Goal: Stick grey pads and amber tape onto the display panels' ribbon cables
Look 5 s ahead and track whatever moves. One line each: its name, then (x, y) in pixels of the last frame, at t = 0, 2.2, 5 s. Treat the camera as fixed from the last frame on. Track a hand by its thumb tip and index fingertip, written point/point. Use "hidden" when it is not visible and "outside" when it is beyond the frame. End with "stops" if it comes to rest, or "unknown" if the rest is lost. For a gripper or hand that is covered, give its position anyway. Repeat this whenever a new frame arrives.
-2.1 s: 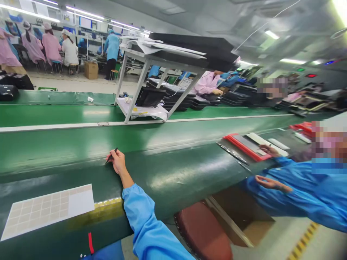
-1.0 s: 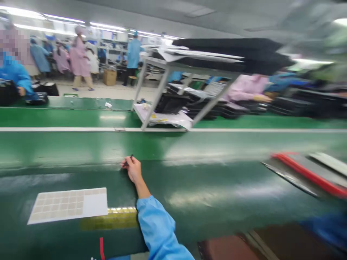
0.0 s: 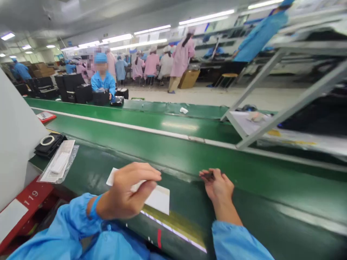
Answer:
black tweezers: (209, 175) (249, 193) (244, 181)
amber tape sheet: (171, 226) (184, 190) (186, 186)
right hand: (211, 162)/(204, 164) (245, 184)/(244, 189) (240, 175)/(237, 178)

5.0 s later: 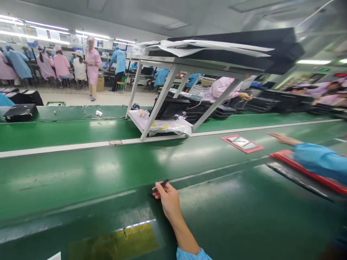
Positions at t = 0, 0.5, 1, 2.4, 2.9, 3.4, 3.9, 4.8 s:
black tweezers: (160, 186) (169, 199) (173, 216) (176, 214) (176, 214) (176, 215) (180, 216) (172, 198)
right hand: (156, 182)/(155, 184) (163, 193)/(163, 197) (165, 214)/(171, 215) (167, 213)/(174, 214) (166, 214)/(174, 214) (167, 213)/(175, 215) (173, 213)/(180, 214) (170, 190)/(166, 190)

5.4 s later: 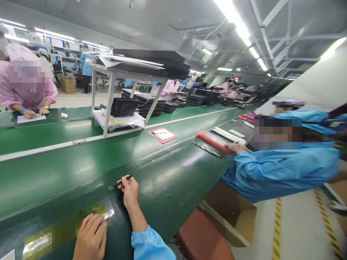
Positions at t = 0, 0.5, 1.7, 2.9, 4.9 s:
black tweezers: (124, 181) (125, 181) (126, 181) (137, 182) (154, 176)
display panel on pink bubble wrap: (163, 134) (163, 134) (163, 134) (163, 134) (150, 141)
left hand: (102, 227)/(109, 224) (103, 229)/(109, 224) (103, 229)/(109, 225) (104, 234)/(110, 230) (144, 138)/(141, 138)
right hand: (123, 175)/(121, 176) (124, 176)/(122, 178) (126, 176)/(124, 178) (137, 175)/(135, 176) (154, 171)/(153, 175)

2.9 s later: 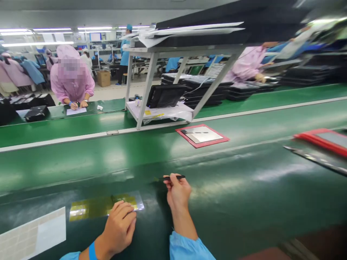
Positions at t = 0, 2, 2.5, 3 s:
black tweezers: (172, 178) (197, 177) (202, 177) (154, 190)
display panel on pink bubble wrap: (202, 135) (192, 136) (183, 132) (75, 204)
left hand: (132, 218)/(138, 217) (188, 130)/(183, 130) (180, 123)/(178, 126) (63, 216)/(58, 214)
right hand: (173, 171)/(170, 172) (198, 171)/(196, 176) (207, 170)/(201, 171) (152, 185)/(153, 187)

